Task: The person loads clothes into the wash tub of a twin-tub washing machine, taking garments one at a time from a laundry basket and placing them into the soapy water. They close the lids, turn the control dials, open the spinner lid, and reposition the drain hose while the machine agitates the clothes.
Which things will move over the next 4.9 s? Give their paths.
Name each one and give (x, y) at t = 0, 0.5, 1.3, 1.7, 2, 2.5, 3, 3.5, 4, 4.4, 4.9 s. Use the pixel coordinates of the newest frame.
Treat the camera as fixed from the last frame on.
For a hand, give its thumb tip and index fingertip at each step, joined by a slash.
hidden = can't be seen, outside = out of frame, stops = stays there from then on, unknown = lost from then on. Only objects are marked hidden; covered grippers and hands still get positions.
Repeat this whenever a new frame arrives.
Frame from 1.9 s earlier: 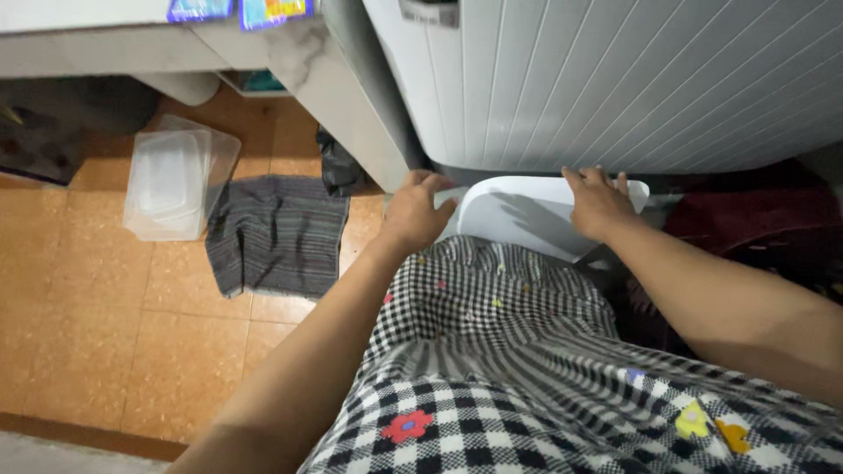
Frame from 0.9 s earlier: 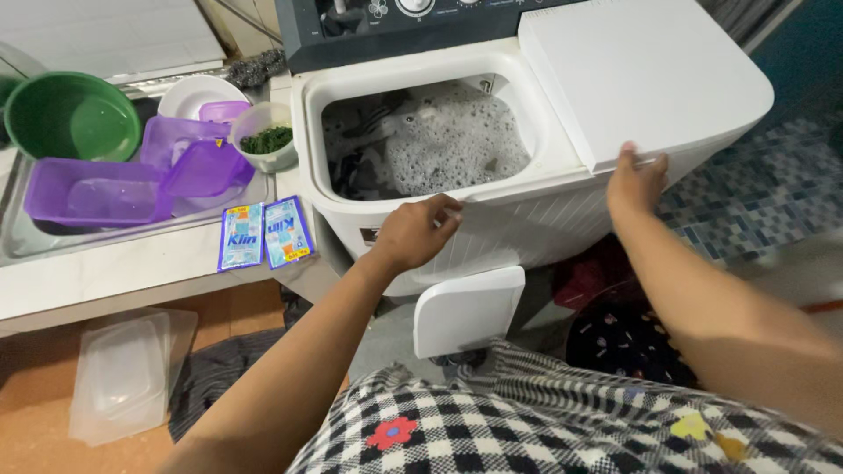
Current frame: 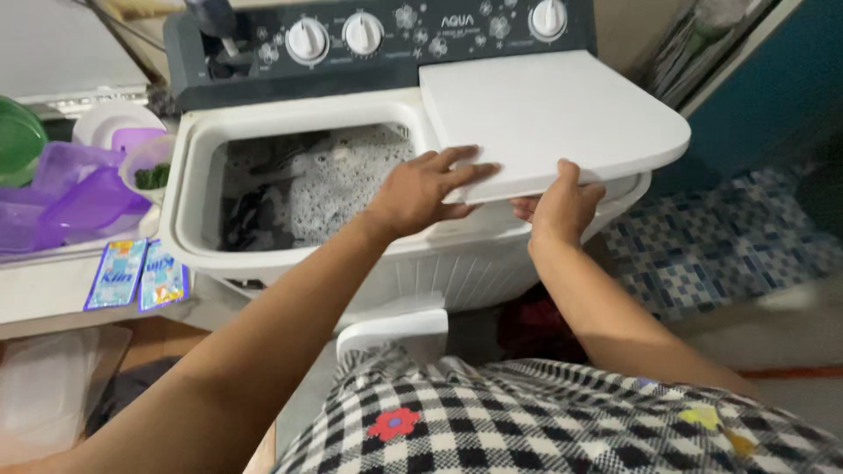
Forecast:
white hinged spinner lid: (547, 121) (600, 5) outside stops
translucent inner spinner cover: hidden (539, 153) (540, 120) (541, 138) (553, 129) (576, 66) (561, 16) (530, 43) stops
left hand: (473, 211)/(497, 164) outside (544, 206)/(543, 169) (544, 218)/(533, 198) (558, 196)/(546, 178) (544, 83)/(531, 58) (518, 76)/(510, 30) (366, 159)/(366, 143) (247, 196)/(250, 189) (306, 167)/(311, 156) (469, 168)/(467, 139)
right hand: (567, 164)/(574, 177) (536, 202)/(553, 175) (580, 159)/(581, 140) (574, 181)/(570, 158) (594, 176)/(611, 140) (610, 130)/(654, 75) (611, 85)/(616, 20) (552, 124)/(540, 107) (413, 208)/(412, 207) (428, 184)/(424, 184) (530, 186)/(530, 187)

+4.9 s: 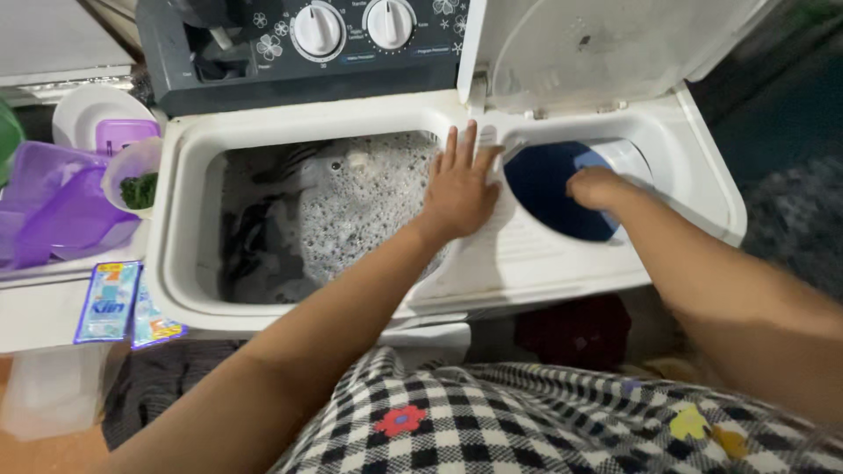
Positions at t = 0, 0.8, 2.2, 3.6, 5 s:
beige corrugated hose: hidden hidden (256, 119) (186, 144) outside
left hand: (499, 186)/(498, 148) (525, 187)/(525, 154) (153, 14)/(103, 13) (204, 71)/(184, 4) (112, 161)/(91, 116)
right hand: (567, 187)/(566, 185) (530, 225)/(537, 227) (476, 182)/(480, 161) (210, 42)/outside (351, 219)/(351, 199)

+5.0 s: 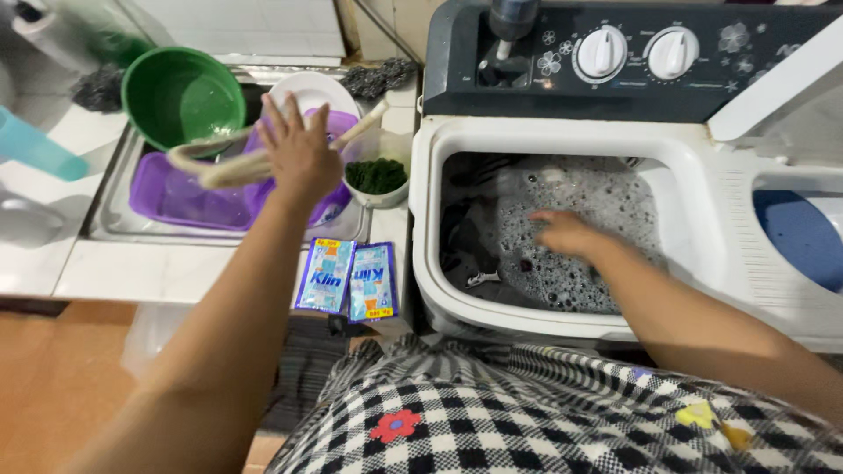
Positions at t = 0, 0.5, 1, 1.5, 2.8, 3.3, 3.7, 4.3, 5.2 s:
beige corrugated hose: (250, 155) (305, 181) stops
cream garment: hidden hidden (563, 226) (655, 208) (603, 215) stops
black and white striped garment: hidden hidden hidden hidden (521, 200) (552, 223) (664, 187) (625, 229) (651, 214)
left hand: (333, 151)/(324, 105) (397, 199)/(404, 164) (421, 199)/(428, 173) (607, 236)/(579, 200) (478, 244)/(483, 246) (492, 247)/(490, 220) (539, 225)/(525, 213) (600, 152)/(602, 160) (559, 202)/(564, 201)
right hand: (535, 239)/(529, 217) (557, 213)/(549, 200) (549, 217)/(557, 223) (693, 151)/(653, 162) (546, 296)/(547, 287) (586, 135)/(566, 141) (815, 73)/(765, 83) (583, 263)/(594, 223) (678, 185)/(668, 171)

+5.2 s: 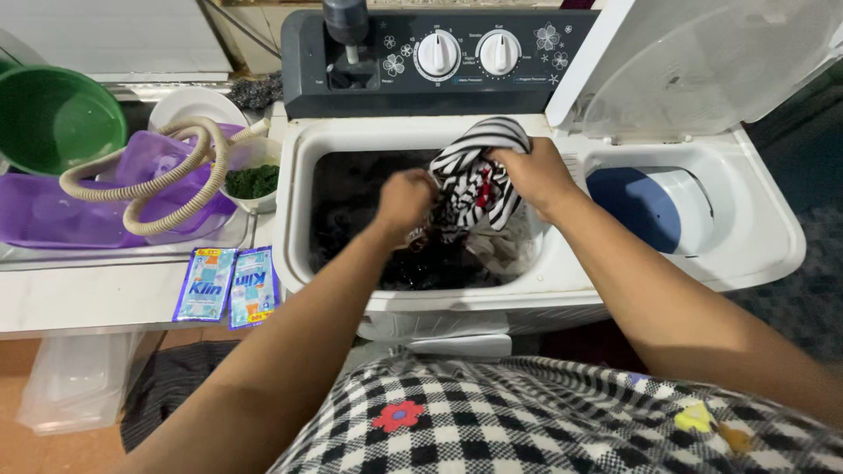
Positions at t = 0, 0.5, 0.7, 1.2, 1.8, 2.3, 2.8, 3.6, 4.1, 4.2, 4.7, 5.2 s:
black and white striped garment: (474, 178) (494, 214) (459, 237) (490, 229) (514, 153) (523, 187) (548, 218) (574, 192) (614, 165) (594, 173) (529, 195) (439, 169)
left hand: (423, 181)/(430, 181) (356, 199)/(367, 204) (383, 207)/(391, 215) (377, 230)/(391, 221) (377, 220)/(369, 221) (479, 211)/(483, 166) (562, 190)/(547, 180) (539, 137)/(524, 143) (458, 154)/(436, 138) (501, 226)/(486, 213) (488, 187)/(488, 200) (369, 131)/(368, 139)
right hand: (495, 152)/(493, 143) (513, 189)/(536, 168) (485, 224)/(489, 184) (479, 269)/(464, 244) (551, 34)/(534, 50) (575, 75)/(555, 85) (588, 184)/(616, 135) (627, 160)/(625, 122) (773, 127)/(762, 101) (708, 182)/(696, 160) (557, 187)/(559, 187) (565, 133)/(565, 142)

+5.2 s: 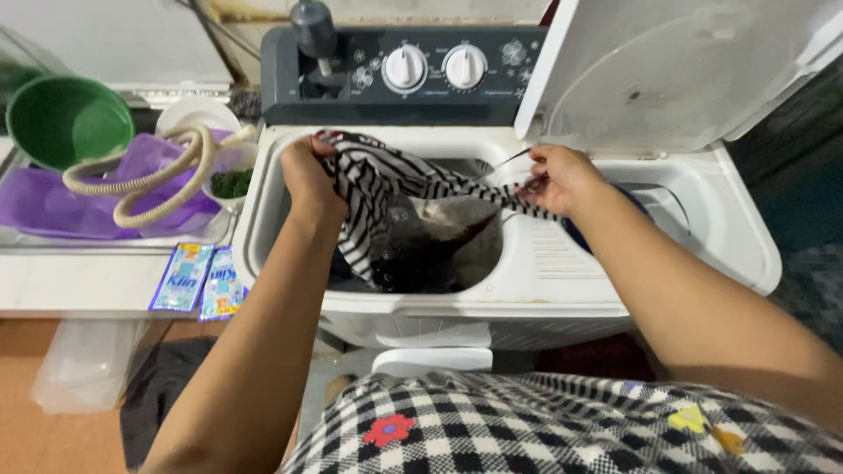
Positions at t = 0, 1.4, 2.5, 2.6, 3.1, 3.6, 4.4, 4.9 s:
cream garment: (464, 226) (464, 226) (464, 226) (464, 226) (449, 234) (445, 232) (480, 164) (464, 137)
black and white striped garment: (389, 184) (645, 110) hidden hidden hidden hidden hidden hidden
maroon garment: hidden (431, 240) (393, 237) (392, 232) (286, 212) (297, 233) stops
left hand: (322, 146)/(321, 154) (425, 275)/(417, 253) (370, 196)/(370, 206) (373, 187)/(375, 199) (326, 186)/(328, 194) (340, 217)/(332, 210) (428, 171)/(437, 180) (435, 112)/(467, 116)
right hand: (529, 153)/(529, 162) outside (554, 201)/(562, 191) (535, 198)/(536, 186) (445, 230)/(452, 204) (437, 194)/(436, 195) (558, 78)/(547, 74) (476, 169)/(483, 140)

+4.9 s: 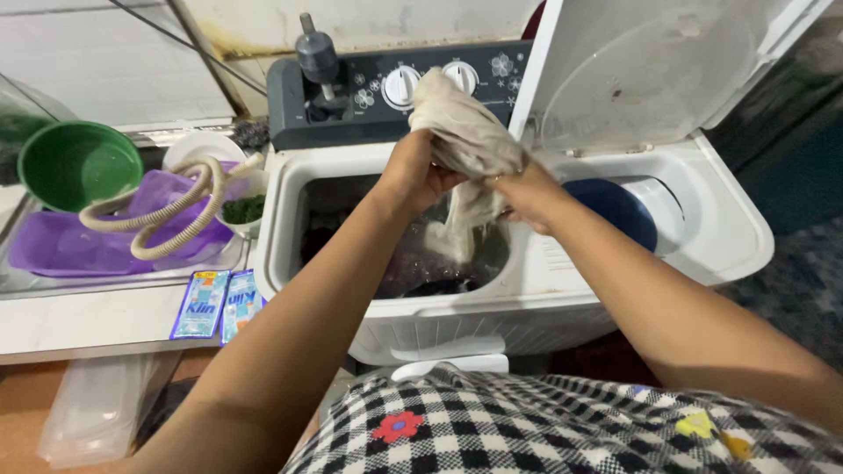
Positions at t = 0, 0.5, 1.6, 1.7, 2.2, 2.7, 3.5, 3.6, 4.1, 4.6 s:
cream garment: (468, 145) (634, 78) hidden hidden hidden hidden hidden hidden hidden hidden
maroon garment: (324, 237) (324, 237) (334, 255) (330, 259) (384, 233) (408, 178) (503, 147) (547, 134) (596, 192) hidden
left hand: (440, 124)/(469, 127) (491, 192)/(490, 197) (327, 238)/(325, 238) (324, 245)/(327, 247) (378, 206)/(381, 216) (389, 215)/(381, 202) (475, 117)/(493, 95) (517, 99)/(536, 71) (511, 196)/(492, 139) (468, 207)/(463, 209)
right hand: (481, 173)/(485, 148) (675, 52)/(696, 13) (463, 215)/(453, 215) (446, 227)/(438, 229) (403, 261)/(419, 242) (418, 178)/(417, 173) (527, 176)/(538, 127) (534, 175)/(544, 138) (603, 213)/(621, 187) (616, 217)/(620, 201)

